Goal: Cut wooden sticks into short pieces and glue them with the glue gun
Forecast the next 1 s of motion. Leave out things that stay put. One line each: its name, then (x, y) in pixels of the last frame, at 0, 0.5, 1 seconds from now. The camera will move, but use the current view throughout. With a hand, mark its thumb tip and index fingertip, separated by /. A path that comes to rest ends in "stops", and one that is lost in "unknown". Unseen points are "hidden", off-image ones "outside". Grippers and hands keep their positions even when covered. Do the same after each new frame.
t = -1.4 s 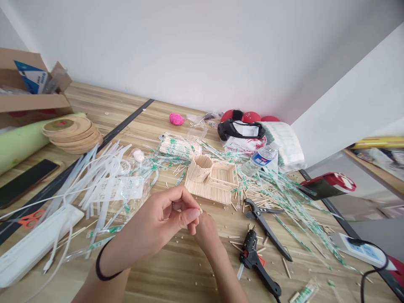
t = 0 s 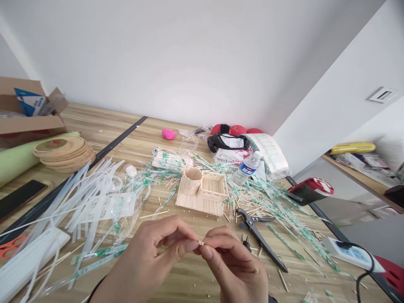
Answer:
small cluster of glued stick pieces: (200, 242) (201, 242) (189, 235)
left hand: (197, 237)/(197, 251) (197, 238)/(198, 250) (183, 229)/(185, 242)
right hand: (200, 248)/(201, 247) (200, 247)/(202, 246) (225, 250)/(219, 238)

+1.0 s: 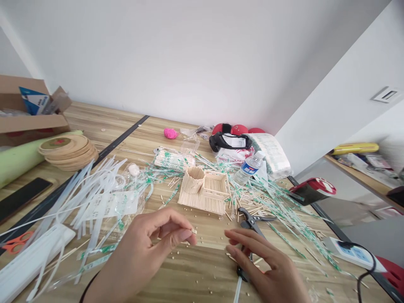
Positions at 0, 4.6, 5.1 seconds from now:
small cluster of glued stick pieces: (194, 231) (170, 220) (176, 221)
left hand: (188, 226)/(191, 238) (169, 217)/(168, 225) (173, 218)/(173, 227)

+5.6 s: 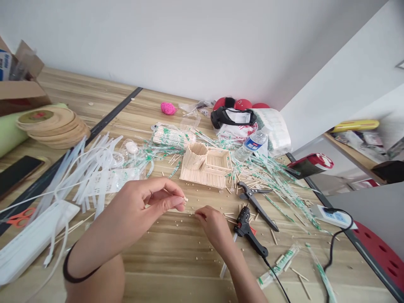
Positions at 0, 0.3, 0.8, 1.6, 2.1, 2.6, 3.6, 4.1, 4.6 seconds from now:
small cluster of glued stick pieces: (186, 199) (186, 201) (186, 204) (197, 216) (197, 216) (197, 214) (198, 212) stops
left hand: (181, 195)/(184, 204) (181, 197)/(183, 206) (182, 201)/(184, 210) (195, 211)/(196, 223) (195, 212)/(196, 222) (196, 211)/(196, 221) (196, 210)/(195, 218) (198, 213)/(200, 213) (199, 208)/(198, 213)
right hand: (199, 213)/(195, 216) (193, 213)/(194, 214) (193, 210)/(191, 214) (201, 215)/(202, 222) (201, 218)/(200, 223) (200, 216)/(199, 220) (200, 214)/(199, 217) stops

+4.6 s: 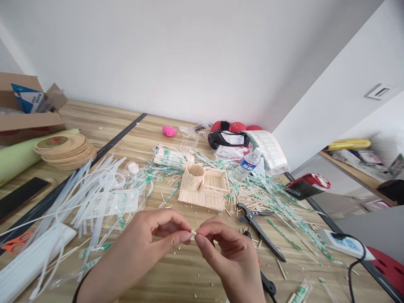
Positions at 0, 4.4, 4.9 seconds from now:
black hot glue gun: (268, 284) hidden (245, 240)
small cluster of glued stick pieces: (193, 234) (189, 238) (177, 227)
left hand: (192, 232)/(192, 236) (189, 235)/(187, 239) (177, 227)/(173, 232)

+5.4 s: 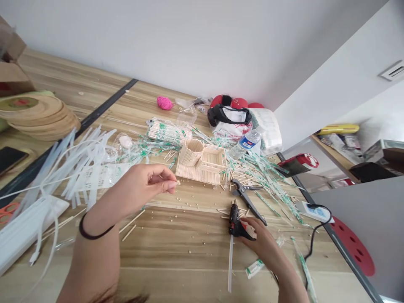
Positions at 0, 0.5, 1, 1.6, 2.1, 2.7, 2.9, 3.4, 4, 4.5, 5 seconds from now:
black hot glue gun: (237, 224) (265, 244) (265, 244) (265, 244) (265, 244) (265, 244) (265, 244) (265, 244) (265, 244) (237, 221) (235, 216)
small cluster of glued stick pieces: (178, 183) (180, 194) (187, 205) (192, 210) (192, 210) (194, 208) (194, 207) (196, 210) (197, 208) (186, 206) (179, 205)
left hand: (178, 183)/(175, 187) (180, 193)/(177, 198) (187, 203)/(186, 209) (192, 209)/(190, 215) (194, 211)/(192, 216) (195, 210)/(195, 216) (194, 210)/(193, 215) (196, 212)/(197, 216) (198, 207)/(195, 210) (185, 205)/(180, 208) (180, 202)/(175, 207)
right hand: (242, 231)/(240, 219) (196, 201)/(198, 198) (197, 194)/(196, 198) (197, 212)/(200, 214) (196, 211)/(198, 215) (198, 211)/(200, 212) (203, 212)/(202, 209) (200, 211)/(198, 213) (199, 210)/(198, 215) (229, 215)/(225, 208) (241, 226)/(236, 213)

